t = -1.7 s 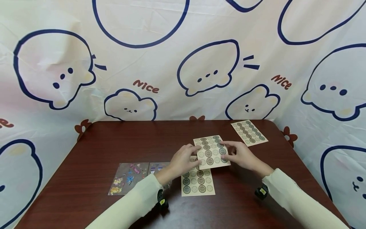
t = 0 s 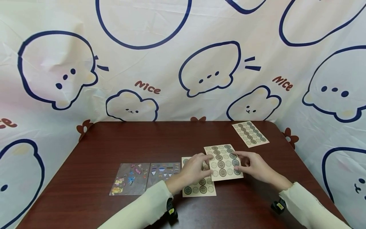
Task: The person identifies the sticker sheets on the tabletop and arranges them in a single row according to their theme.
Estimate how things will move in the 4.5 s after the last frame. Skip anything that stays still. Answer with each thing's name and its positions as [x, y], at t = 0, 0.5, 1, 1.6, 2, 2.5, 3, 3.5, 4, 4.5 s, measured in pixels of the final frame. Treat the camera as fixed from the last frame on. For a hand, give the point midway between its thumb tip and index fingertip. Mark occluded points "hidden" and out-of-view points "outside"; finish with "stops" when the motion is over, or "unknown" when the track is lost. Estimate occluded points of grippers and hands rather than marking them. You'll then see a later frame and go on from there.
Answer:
cream sheet of round stickers: [223, 162] [226, 165] [229, 170] [230, 173] stops
left hand: [210, 165] [213, 167] [216, 172] [217, 175] [217, 176] [216, 178] stops
right hand: [229, 160] [232, 163] [235, 167] [235, 172] stops

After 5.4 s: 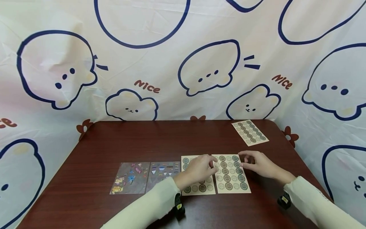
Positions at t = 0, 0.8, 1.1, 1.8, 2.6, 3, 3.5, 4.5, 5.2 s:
cream sheet of round stickers: [250, 132] [250, 132] [250, 132] [250, 132] [249, 133] [248, 133] [245, 134] [230, 137] [220, 138]
left hand: [214, 165] [211, 157] [209, 153] [206, 148] [204, 147] [202, 147] [200, 147] [193, 146] [188, 143]
right hand: [235, 159] [240, 148] [243, 143] [250, 138] [255, 137] [255, 138] [251, 140] [236, 142] [226, 142]

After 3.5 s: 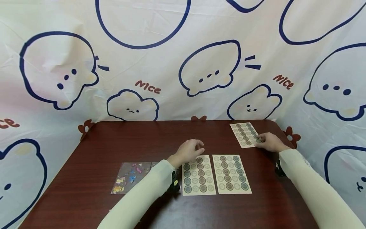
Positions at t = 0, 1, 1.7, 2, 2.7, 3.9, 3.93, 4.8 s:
cream sheet of round stickers: [246, 135] [231, 137] [221, 138] [215, 138] [209, 138] stops
left hand: [200, 147] [194, 146] [189, 143] [189, 142] [189, 141] [192, 141] stops
right hand: [253, 141] [237, 143] [227, 142] [221, 142] [213, 142] stops

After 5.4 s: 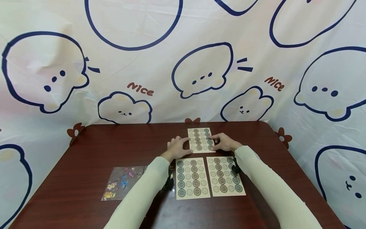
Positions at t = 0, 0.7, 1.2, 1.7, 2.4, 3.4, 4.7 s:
cream sheet of round stickers: [201, 140] [201, 140] [201, 140] [200, 140] [202, 141] [204, 140] [214, 142]
left hand: [188, 144] [189, 143] [189, 144] [189, 144] [191, 143] [192, 141] [202, 143]
right hand: [206, 142] [206, 142] [205, 142] [205, 142] [206, 141] [208, 139] [219, 141]

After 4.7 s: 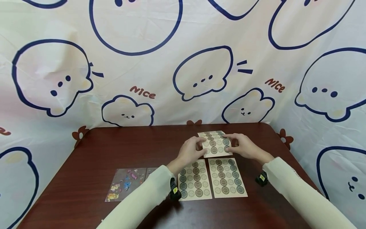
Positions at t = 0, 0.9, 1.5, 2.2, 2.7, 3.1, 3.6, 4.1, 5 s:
cream sheet of round stickers: [215, 144] [226, 149] [235, 154] [246, 161] [253, 168] [257, 171] [259, 174] stops
left hand: [203, 145] [214, 151] [221, 156] [233, 163] [240, 169] [244, 174] [247, 177] stops
right hand: [220, 142] [232, 148] [241, 153] [252, 160] [258, 166] [262, 171] [264, 173] stops

